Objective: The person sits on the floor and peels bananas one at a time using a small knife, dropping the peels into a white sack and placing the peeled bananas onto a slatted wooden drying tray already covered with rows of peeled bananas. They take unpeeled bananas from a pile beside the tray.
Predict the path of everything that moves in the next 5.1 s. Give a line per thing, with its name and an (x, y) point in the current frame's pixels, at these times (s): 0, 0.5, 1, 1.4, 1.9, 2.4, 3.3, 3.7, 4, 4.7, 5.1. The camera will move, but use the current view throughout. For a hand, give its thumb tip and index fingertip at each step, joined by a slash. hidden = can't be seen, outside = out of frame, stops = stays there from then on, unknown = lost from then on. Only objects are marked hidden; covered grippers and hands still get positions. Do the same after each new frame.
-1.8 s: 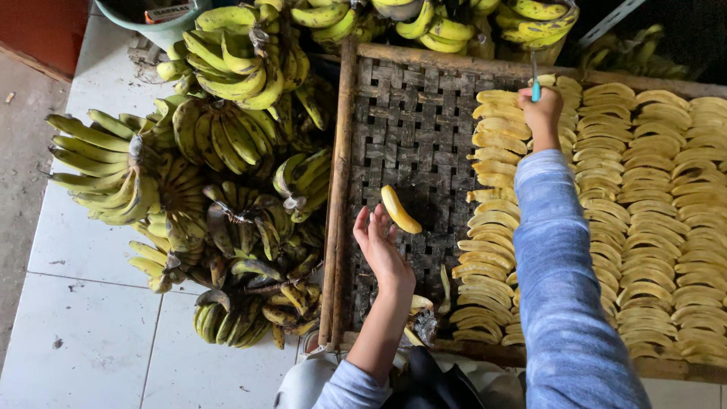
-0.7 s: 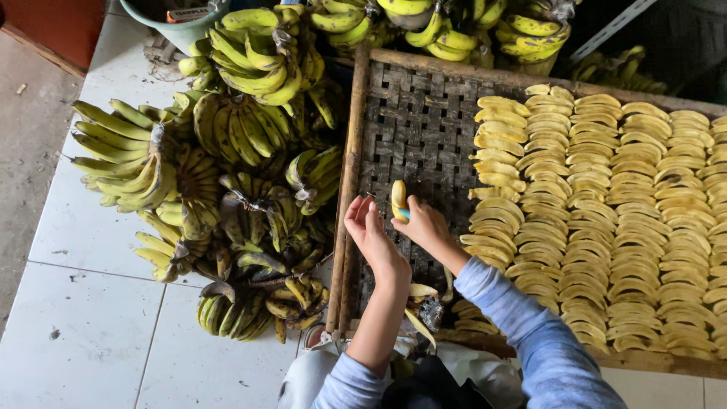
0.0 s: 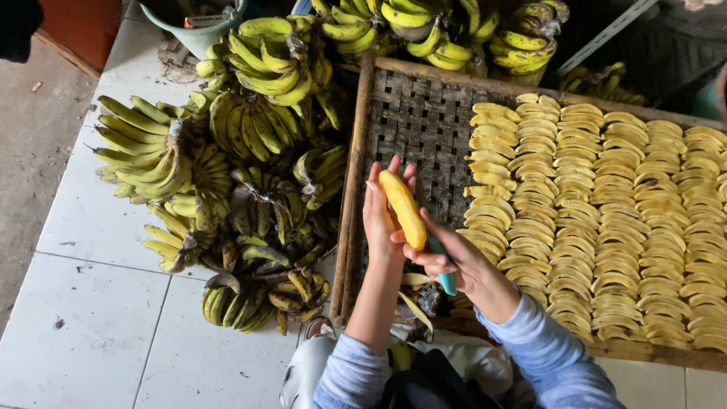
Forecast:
small knife with teal handle: (438, 257) (424, 257) (414, 261) (408, 238) (403, 213) (474, 199) (444, 165) (504, 83) (516, 68) (469, 126) (436, 180)
peeled banana: (403, 209) (384, 224) (385, 226) (401, 228) (420, 233) (430, 233) (413, 233) (412, 233) (414, 235) (404, 225) (400, 200)
long banana slice: hidden hidden hidden hidden hidden hidden (427, 200) (474, 109) (477, 88) (492, 99) (492, 99)
left hand: (368, 186)/(379, 164) (354, 206)/(367, 188) (350, 203)/(364, 191) (371, 198)/(385, 191) (406, 200)/(417, 197) (412, 189)/(455, 191) (395, 198)/(412, 186) (394, 195)/(410, 186) (398, 197)/(411, 189) (376, 210)/(390, 204) (392, 203)/(380, 193)
right hand: (426, 211)/(396, 240) (438, 274)/(427, 247) (430, 275)/(416, 246) (426, 256)/(417, 225) (432, 232)/(424, 202) (455, 211)/(449, 176) (434, 193)/(428, 184) (484, 99)/(484, 94) (488, 71)/(489, 67) (453, 127)/(449, 129) (419, 191)/(413, 189)

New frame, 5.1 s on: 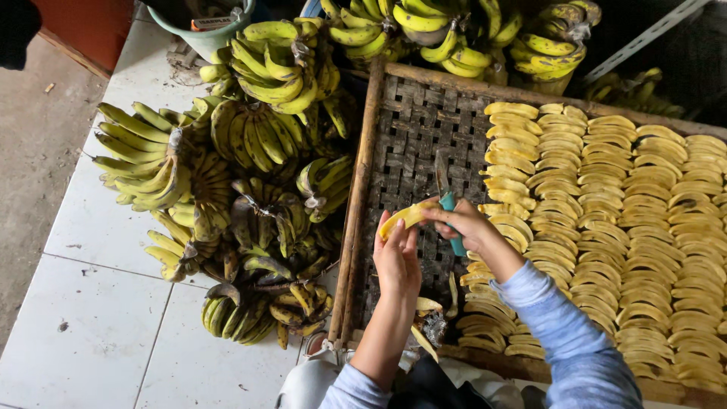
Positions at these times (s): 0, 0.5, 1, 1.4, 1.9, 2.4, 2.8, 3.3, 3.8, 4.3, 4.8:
small knife with teal handle: (446, 200) (468, 95) (465, 187) (464, 283) (445, 317) (447, 308) (443, 311) (444, 318) (470, 337) (453, 356) (450, 383)
peeled banana: (408, 216) (448, 124) (461, 98) stops
dark banana stalk with peel scraps: (431, 323) (431, 323) (431, 323) (431, 323) (431, 323) (417, 312) (413, 306) (410, 310) (438, 336) (428, 338) hidden
ripe yellow banana: hidden hidden hidden hidden hidden hidden (402, 326) (397, 318) (408, 342) (367, 357) (397, 357)
left hand: (397, 224)/(386, 211) (376, 224)/(367, 212) (356, 230)/(352, 217) (417, 283)/(414, 260) (404, 305)/(411, 290) (419, 351)/(411, 288) (414, 335)/(400, 282) (415, 337)/(395, 312) (411, 353)/(408, 334) (374, 362)/(375, 314) (359, 342)/(391, 325)
right hand: (428, 212)/(422, 208) (449, 112)/(453, 109) (448, 194)/(450, 191) (451, 278)/(457, 278) (427, 326)/(440, 326) (431, 313)/(441, 321) (432, 309)/(433, 308) (425, 314)/(425, 315) (454, 326)/(458, 329) (440, 326)/(436, 332) (425, 384)/(431, 369)

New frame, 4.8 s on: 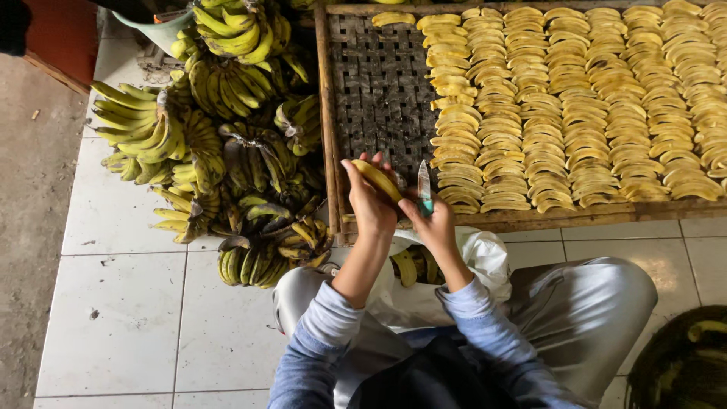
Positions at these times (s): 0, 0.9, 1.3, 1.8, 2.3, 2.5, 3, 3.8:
small knife with teal handle: (425, 195) (436, 171) (449, 170) (447, 161) (469, 176) (464, 176) (534, 225) (480, 181)
ripe yellow banana: (377, 181) (408, 172) (402, 169) (410, 171) (391, 168) (384, 173) (391, 187) (415, 205)
strip of banana peel: hidden hidden hidden hidden (435, 174) (424, 177) (470, 230) hidden
left hand: (342, 163)/(366, 154) (392, 166)/(404, 139) (422, 164)/(409, 162) (421, 174)/(414, 158) (389, 152)/(383, 149) (371, 159)/(380, 161) (379, 158)/(391, 157) (413, 164)/(441, 166)
right hand: (405, 200)/(409, 194) (426, 167)/(426, 164) (431, 171)/(428, 176) (426, 166)/(425, 158) (457, 168)/(451, 164) (449, 171)/(444, 168) (495, 226)/(486, 221) (456, 176)/(457, 171)

